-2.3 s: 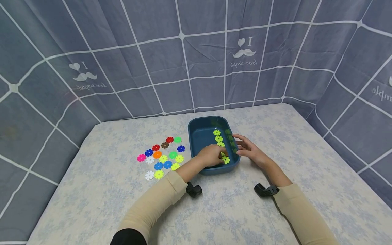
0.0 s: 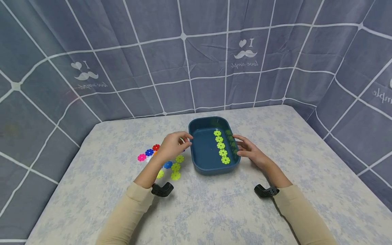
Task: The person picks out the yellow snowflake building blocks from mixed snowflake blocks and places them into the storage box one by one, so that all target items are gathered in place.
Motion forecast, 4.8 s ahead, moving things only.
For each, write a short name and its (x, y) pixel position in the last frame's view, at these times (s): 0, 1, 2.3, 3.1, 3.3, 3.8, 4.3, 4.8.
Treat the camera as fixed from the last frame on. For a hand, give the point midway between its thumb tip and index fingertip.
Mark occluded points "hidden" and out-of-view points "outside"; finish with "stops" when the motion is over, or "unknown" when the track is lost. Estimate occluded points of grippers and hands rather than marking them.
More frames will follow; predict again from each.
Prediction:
yellow snowflake block: (164, 158) (164, 158) (164, 158) (163, 158) (164, 158) (165, 156) (173, 142) (182, 133)
left hand: (190, 142) (167, 150) (161, 159) (161, 158) (161, 157) (163, 155) (171, 141) (180, 132)

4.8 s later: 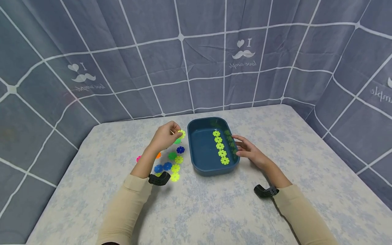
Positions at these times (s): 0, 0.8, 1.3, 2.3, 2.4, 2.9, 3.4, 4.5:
yellow snowflake block: (181, 134) (199, 128) (206, 124) (209, 130) (209, 131) (208, 134) stops
left hand: (179, 133) (196, 126) (202, 122) (207, 128) (208, 129) stops

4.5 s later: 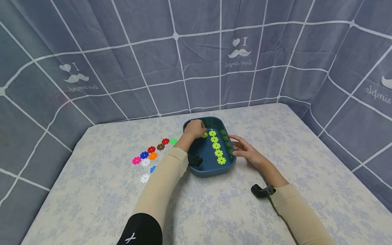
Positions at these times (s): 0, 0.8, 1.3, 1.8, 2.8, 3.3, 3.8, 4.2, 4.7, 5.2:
left hand: (202, 131) (195, 129) (186, 134) (177, 145) (172, 156) (173, 160) (173, 161) (172, 161) (171, 159) (171, 157)

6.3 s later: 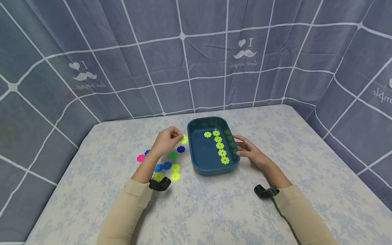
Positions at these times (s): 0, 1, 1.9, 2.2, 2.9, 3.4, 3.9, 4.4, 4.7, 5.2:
yellow snowflake block: (184, 140) (203, 134) (208, 140) stops
left hand: (180, 137) (200, 130) (206, 136) (207, 138) (207, 138) (207, 140) (208, 142) (209, 140) (210, 137) (201, 131)

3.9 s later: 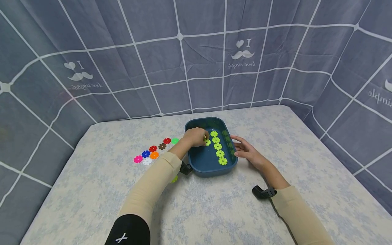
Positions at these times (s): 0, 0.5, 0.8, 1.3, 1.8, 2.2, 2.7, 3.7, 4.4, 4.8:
left hand: (206, 142) (207, 141) (208, 138) (199, 131) (189, 131) (181, 137) (173, 146) (159, 165) (155, 178) (154, 179)

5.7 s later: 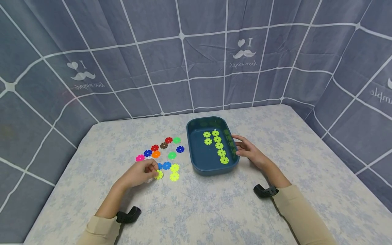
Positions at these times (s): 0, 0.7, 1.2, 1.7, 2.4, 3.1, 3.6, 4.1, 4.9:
yellow snowflake block: (159, 174) (158, 172) (161, 164) (167, 158) (178, 153) (189, 148) (198, 146) (207, 144) (211, 146)
left hand: (155, 173) (155, 170) (158, 161) (164, 155) (175, 150) (186, 146) (196, 143) (205, 141) (210, 144)

